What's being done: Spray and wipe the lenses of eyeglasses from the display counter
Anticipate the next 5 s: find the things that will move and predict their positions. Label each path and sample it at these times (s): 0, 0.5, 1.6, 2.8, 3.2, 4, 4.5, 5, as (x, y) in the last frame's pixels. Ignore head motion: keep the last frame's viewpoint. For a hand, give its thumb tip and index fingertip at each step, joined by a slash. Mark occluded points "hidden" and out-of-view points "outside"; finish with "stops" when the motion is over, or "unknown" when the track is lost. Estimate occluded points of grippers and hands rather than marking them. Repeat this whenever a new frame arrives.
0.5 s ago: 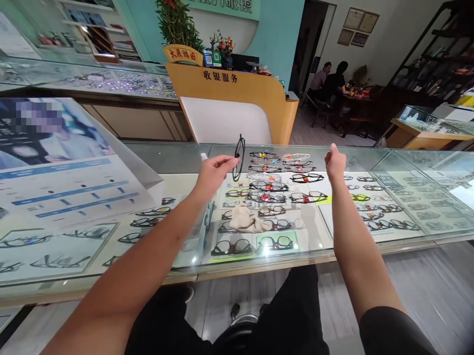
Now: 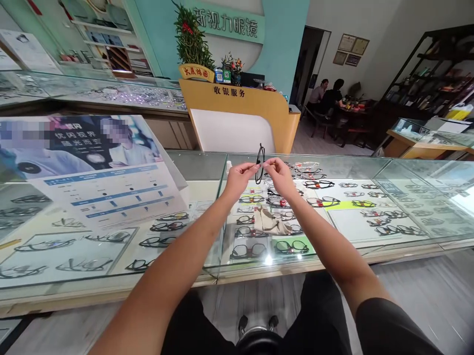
black round-framed eyeglasses: (260, 165) (264, 166) (263, 166) (266, 167) (272, 166) (277, 163) (268, 166) (264, 169)
small white spray bottle: (229, 169) (229, 169) (229, 169) (229, 169) (229, 169) (234, 165) (245, 171) (250, 172)
left hand: (262, 165)/(258, 167) (265, 168)/(263, 170) (264, 167)/(260, 170) (266, 169)/(262, 169) (257, 164)/(256, 162) (245, 166)/(239, 163) (236, 147)/(247, 177) (252, 158)/(254, 176)
right hand: (263, 160)/(268, 167) (265, 169)/(267, 174) (268, 175)/(268, 163) (260, 180)/(260, 169) (262, 176)/(261, 168) (273, 166)/(268, 171) (266, 170)/(259, 178) (263, 172)/(255, 181)

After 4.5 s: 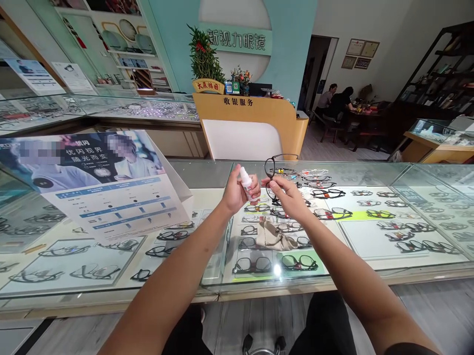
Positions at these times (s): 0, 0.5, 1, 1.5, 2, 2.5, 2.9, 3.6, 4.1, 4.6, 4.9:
black round-framed eyeglasses: (272, 177) (267, 181) (279, 172) (279, 172) (281, 171) (292, 165) (291, 166) (283, 171) (271, 183) stops
small white spray bottle: (247, 183) (254, 183) (261, 186) (249, 175) (236, 177) (240, 178) stops
beige cleaning cloth: (273, 236) (273, 236) (273, 236) (273, 236) (273, 236) (273, 236) (278, 236) (257, 180) (256, 176) stops
left hand: (238, 158)/(251, 188) (255, 168)/(258, 187) (266, 176)/(262, 194) (255, 174)/(254, 182) (245, 182)/(240, 178) (282, 224)/(279, 218) (288, 240)/(277, 237) (253, 174)/(252, 169) (247, 173)/(248, 171) (255, 170)/(255, 167) (250, 169)/(254, 167)
right hand: (269, 182)/(263, 189) (266, 184)/(259, 193) (279, 173)/(270, 180) (280, 172)/(269, 179) (282, 171)/(271, 177) (293, 164)/(281, 168) (293, 163)/(280, 169) (284, 171)/(273, 179) (270, 183)/(261, 193) stops

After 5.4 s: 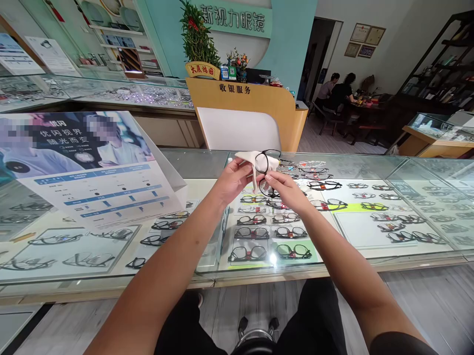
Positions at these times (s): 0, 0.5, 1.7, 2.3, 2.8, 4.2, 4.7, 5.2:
black round-framed eyeglasses: (265, 175) (262, 177) (267, 178) (267, 179) (262, 180) (257, 186) (267, 173) (269, 173)
beige cleaning cloth: (253, 166) (253, 169) (255, 172) (254, 172) (252, 170) (238, 203) (254, 192) (259, 192)
left hand: (255, 165)/(252, 160) (261, 166)/(252, 165) (265, 173)/(259, 176) (264, 170)/(259, 174) (254, 155)/(254, 171) (249, 205)/(245, 202) (267, 188)/(266, 187) (272, 187)/(271, 188)
right hand: (264, 175)/(255, 184) (262, 178)/(256, 191) (265, 177)/(258, 188) (266, 176)/(259, 185) (261, 180)/(255, 189) (264, 191)/(254, 189) (266, 175)/(267, 179) (269, 174)/(269, 177)

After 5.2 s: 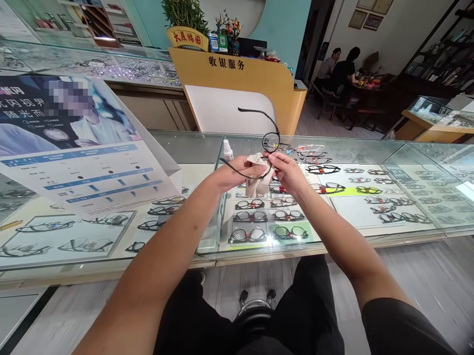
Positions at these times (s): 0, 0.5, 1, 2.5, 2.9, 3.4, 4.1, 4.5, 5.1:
black round-framed eyeglasses: (268, 155) (268, 154) (270, 153) (263, 158) (264, 159) (272, 149) (281, 144) (275, 149) (275, 150)
beige cleaning cloth: (258, 175) (259, 174) (261, 170) (249, 178) (251, 174) (251, 168) (256, 157) (261, 166) (262, 169)
left hand: (272, 169)/(270, 172) (272, 169)/(269, 169) (274, 160)/(268, 160) (266, 172)/(261, 171) (269, 168)/(263, 171) (259, 147)/(259, 158) (266, 151)/(263, 154) (275, 161)/(265, 169) (278, 172)/(272, 163)
right hand: (268, 156)/(268, 160) (269, 155)/(267, 158) (270, 153)/(269, 157) (270, 159)/(259, 159) (268, 160)/(259, 161) (278, 151)/(270, 151) (282, 145)/(282, 149) (276, 150)/(277, 152) (276, 151)/(273, 152)

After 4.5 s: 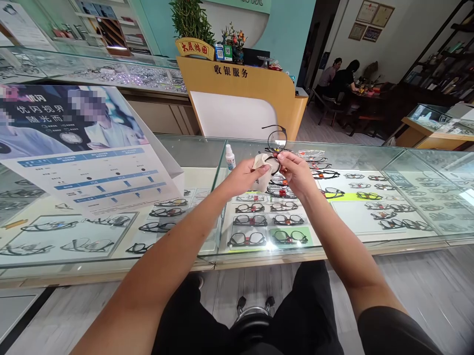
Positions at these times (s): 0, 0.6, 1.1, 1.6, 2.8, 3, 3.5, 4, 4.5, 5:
left hand: (275, 166)/(265, 173) (277, 176)/(272, 167) (279, 174)/(271, 168) (274, 166)/(270, 168) (273, 163)/(269, 166) (278, 169)/(271, 167) (276, 168)/(272, 166) (278, 170)/(270, 167) (272, 160)/(267, 168) (273, 161)/(267, 168)
right hand: (276, 155)/(277, 157) (275, 156)/(273, 156) (273, 157)/(272, 159) (274, 157)/(272, 157) (273, 157)/(273, 162) (272, 157)/(276, 165) (274, 156)/(278, 167) (272, 158)/(277, 169) (273, 157)/(274, 164) (271, 159)/(271, 164)

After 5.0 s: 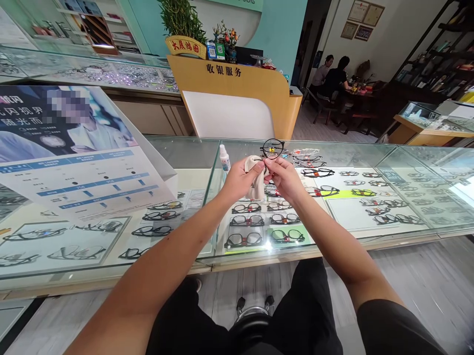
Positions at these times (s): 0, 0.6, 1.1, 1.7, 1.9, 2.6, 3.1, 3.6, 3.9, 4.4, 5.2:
black round-framed eyeglasses: (267, 159) (278, 150) (249, 179) (242, 187) (242, 186) (245, 185) (246, 181) (270, 159) (284, 149) (273, 155) (271, 156)
beige cleaning cloth: (256, 173) (245, 165) (231, 166) (238, 177) (238, 176) (240, 177) (244, 173) (237, 168) (240, 174) hidden hidden
left hand: (267, 161)/(262, 168) (249, 148)/(247, 158) (244, 158)/(243, 171) (243, 174)/(243, 177) (244, 180)/(244, 179) (254, 168)/(243, 178) (260, 167)/(247, 174) (252, 166)/(242, 172) (245, 174)/(240, 171) (268, 170)/(256, 140) (264, 165)/(251, 146)
right hand: (265, 159)/(266, 164) (274, 154)/(280, 154) (253, 180)/(247, 182) (248, 187)/(239, 189) (248, 185)/(240, 187) (248, 185)/(241, 186) (249, 183)/(242, 183) (268, 161)/(269, 164) (283, 151)/(283, 156) (274, 161)/(270, 160) (273, 164)/(272, 154)

